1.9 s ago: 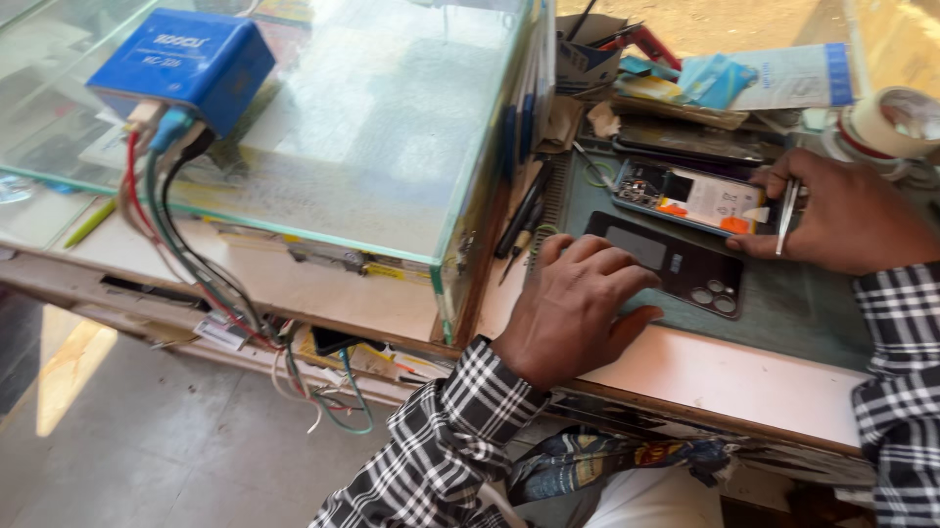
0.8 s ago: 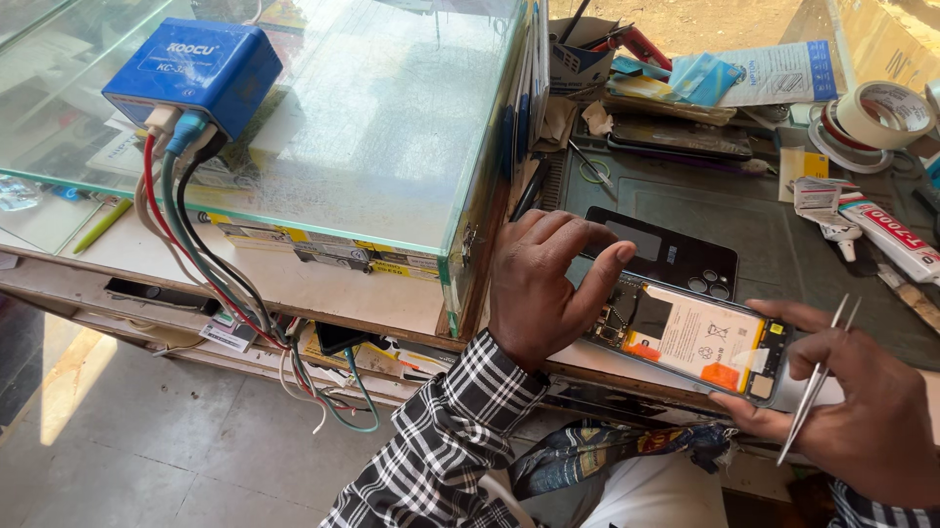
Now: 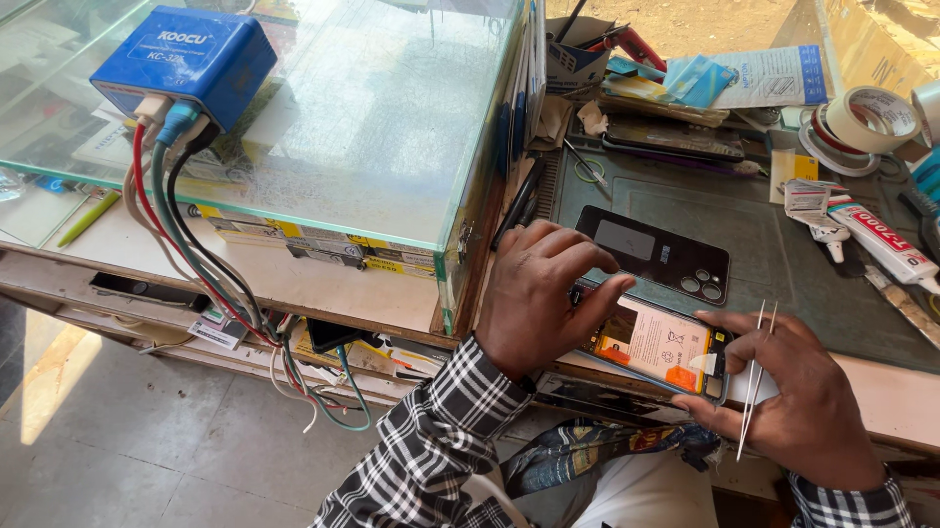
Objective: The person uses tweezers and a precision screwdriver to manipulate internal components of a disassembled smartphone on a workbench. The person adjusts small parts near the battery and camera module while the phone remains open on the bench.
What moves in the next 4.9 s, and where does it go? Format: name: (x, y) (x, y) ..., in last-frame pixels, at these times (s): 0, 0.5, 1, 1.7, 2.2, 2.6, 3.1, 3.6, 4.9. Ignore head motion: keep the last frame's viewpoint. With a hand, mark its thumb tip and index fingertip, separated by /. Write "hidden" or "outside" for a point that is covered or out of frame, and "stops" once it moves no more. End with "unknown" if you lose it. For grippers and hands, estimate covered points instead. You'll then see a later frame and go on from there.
metal tweezers: (755, 380) (753, 381) (747, 383) (746, 373) (743, 371) (746, 372) (743, 372) (742, 373) (852, 362)
left hand: (627, 281)/(603, 273) (626, 405)/(640, 274) (621, 408)/(636, 284) (625, 399)/(627, 279) (622, 381)/(625, 271) (621, 381)/(623, 271) (621, 382)/(619, 281) (624, 382)/(619, 281) (628, 386)/(621, 278)
right hand: (686, 403)/(740, 372) (683, 409)/(732, 368) (678, 413)/(720, 364) (679, 395)/(713, 348) (678, 391)/(715, 343) (680, 392)/(716, 344) (680, 389)/(717, 347) (678, 390)/(714, 345) (870, 389)/(803, 347)

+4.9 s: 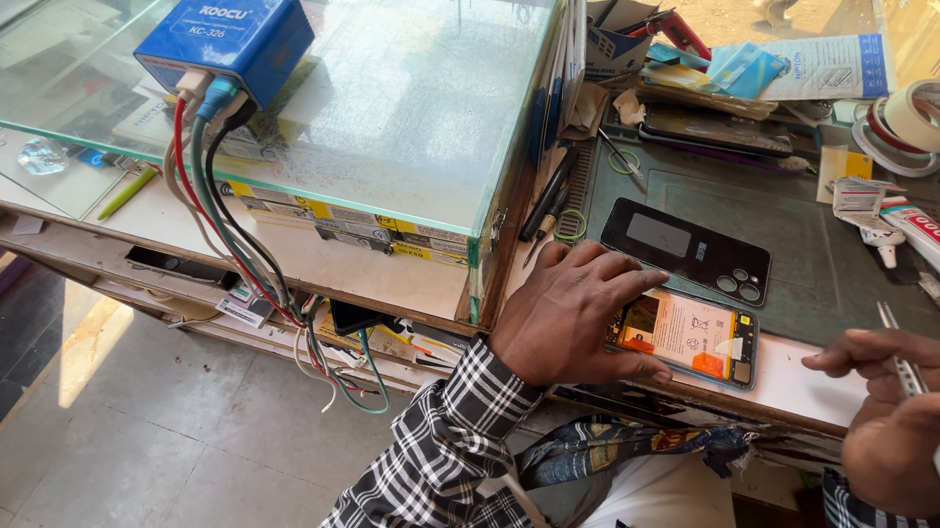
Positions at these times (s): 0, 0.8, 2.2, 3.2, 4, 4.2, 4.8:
opened smartphone with exposed battery: (664, 324) (671, 325) (667, 325) (665, 328) (669, 320) (681, 317) (698, 315)
metal tweezers: (908, 373) (891, 397) (811, 433) (881, 366) (915, 372) (927, 382) (863, 381)
left hand: (662, 384)/(660, 272) (671, 383)/(667, 276) (699, 403)/(715, 359) (698, 389)/(689, 325) (706, 378)/(695, 265) (714, 372)/(702, 264) (727, 373)/(709, 268)
right hand: (928, 403)/(852, 354) (835, 350)/(840, 327) (766, 443)/(750, 389) (875, 384)/(857, 335) (872, 341)/(866, 316) (877, 349)/(868, 333) (808, 346)/(815, 333)

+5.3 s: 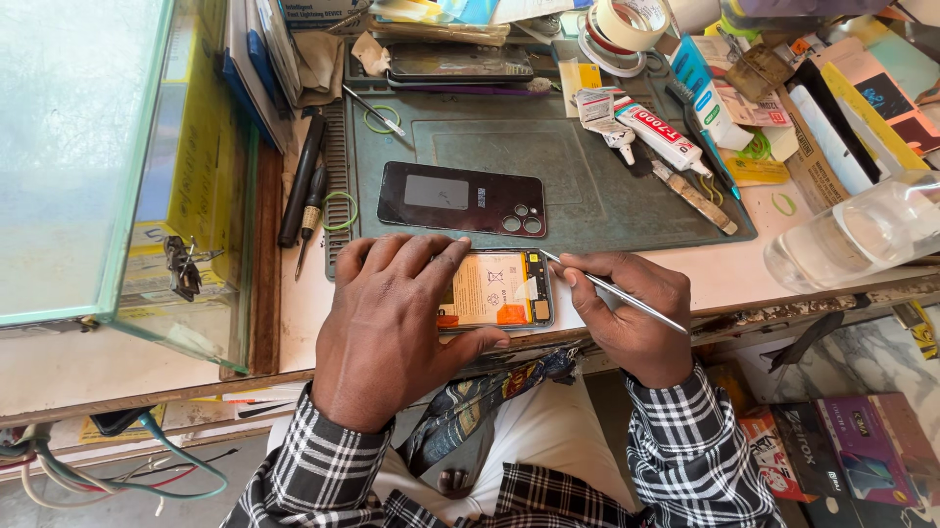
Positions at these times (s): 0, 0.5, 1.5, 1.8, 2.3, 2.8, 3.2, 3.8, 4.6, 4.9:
metal tweezers: (614, 290) (595, 291) (608, 286) (604, 286) (626, 291) (609, 285) (616, 279) (608, 300) (598, 310) (590, 312)
left hand: (503, 343)/(460, 238) (503, 347)/(459, 240) (500, 346)/(459, 241) (498, 347)/(459, 243) (501, 359)/(463, 254) stops
right hand: (567, 272)/(570, 256) (551, 283)/(549, 258) (564, 271)/(563, 253) (560, 273)/(559, 254) (577, 278)/(577, 262) (562, 280)/(557, 260) (565, 274)/(565, 256) (565, 284)/(584, 279) (553, 296)/(569, 285) (547, 301)/(561, 290)

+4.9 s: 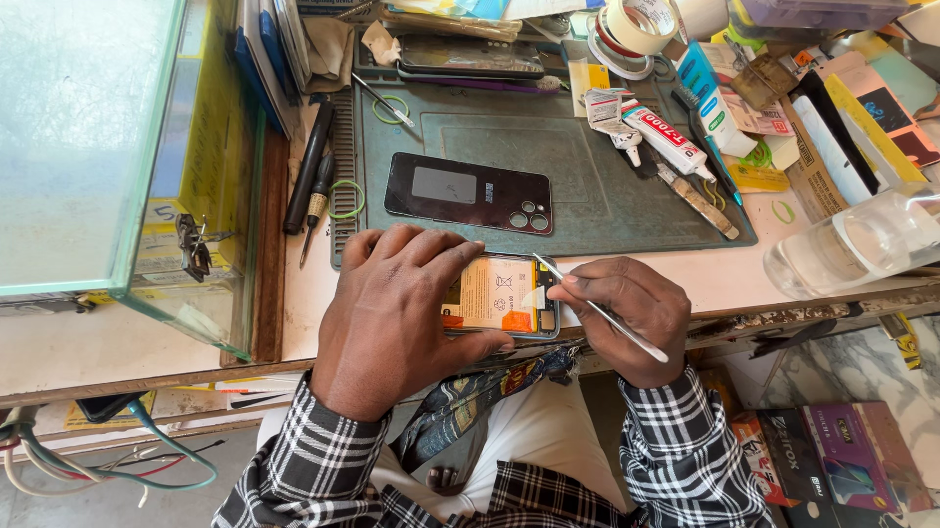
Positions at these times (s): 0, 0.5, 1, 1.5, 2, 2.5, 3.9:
opened smartphone with exposed battery: (468, 292) (457, 313) (460, 318) (470, 301) (469, 295) stops
metal tweezers: (601, 308) (621, 314) (672, 415) (662, 266) (631, 259) (632, 282) (630, 295)
left hand: (503, 346)/(474, 248) (495, 366)/(460, 255) (504, 378)/(464, 262) (509, 356)/(477, 251) (509, 350)/(476, 245) stops
right hand: (558, 296)/(573, 285) (570, 290)/(593, 280) (621, 421)/(627, 366) (607, 248)/(591, 240) (593, 258)/(578, 236) (587, 278)/(585, 250) (580, 279)/(586, 268)

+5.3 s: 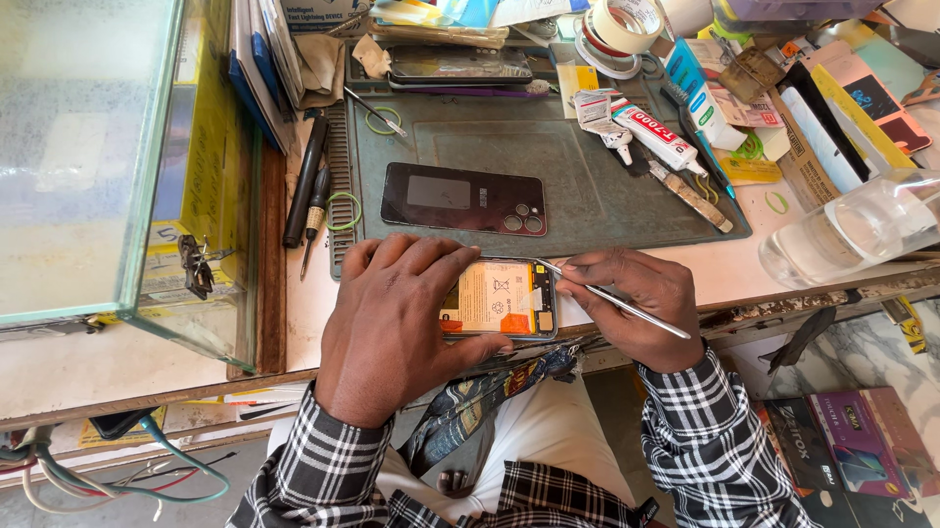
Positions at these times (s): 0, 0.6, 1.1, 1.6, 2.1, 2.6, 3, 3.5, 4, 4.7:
opened smartphone with exposed battery: (466, 296) (467, 297) (467, 298) (468, 299) (468, 301) (471, 301) (470, 305) (470, 305) (470, 305) (486, 299)
metal tweezers: (614, 299) (617, 298) (616, 299) (611, 298) (617, 301) (637, 306) (668, 401) (688, 417) (719, 338) (659, 290)
right hand: (565, 288)/(573, 275) (567, 288)/(574, 271) (567, 285)/(576, 276) (562, 290)/(570, 273) (566, 292)/(575, 274) (587, 298)/(595, 283) (603, 416)/(609, 382) (650, 443)/(628, 410) (669, 326)/(644, 296) (618, 294)/(607, 258)

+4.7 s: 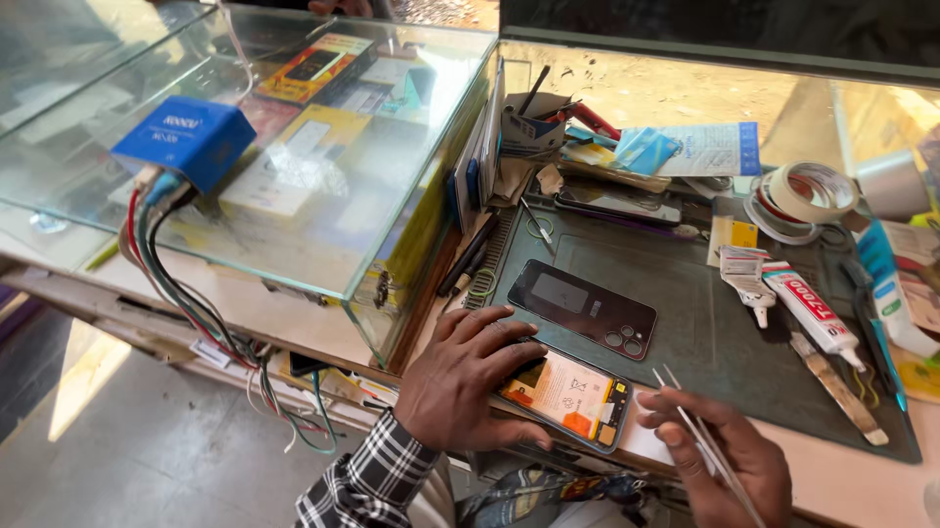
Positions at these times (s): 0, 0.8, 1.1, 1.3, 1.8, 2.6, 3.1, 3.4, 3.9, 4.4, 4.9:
opened smartphone with exposed battery: (549, 386) (533, 375) (541, 376) (533, 375) (541, 375) (545, 376) (547, 375) (545, 377) (543, 377) (539, 377) (535, 376)
metal tweezers: (711, 447) (723, 431) (720, 405) (722, 419) (721, 419) (690, 395) (680, 385) (678, 389) (666, 385) (630, 374) (603, 367)
left hand: (549, 447)/(538, 346) (526, 420)/(516, 307) (514, 423)/(526, 330) (513, 425)/(524, 329) (538, 433)/(525, 322) (538, 409)/(505, 304) (541, 409)/(511, 304) (541, 410)/(513, 306) (539, 411)/(508, 308) (526, 412)/(495, 301) (523, 415)/(485, 289)
right hand: (668, 433)/(670, 398) (678, 404)/(685, 367) (678, 387)/(672, 358) (679, 394)/(675, 366) (675, 401)/(672, 390) (643, 376)/(642, 370) (634, 371)/(633, 363) (632, 375)/(633, 363) (618, 373)/(624, 359) (589, 365)/(590, 350) (562, 359)/(567, 344)

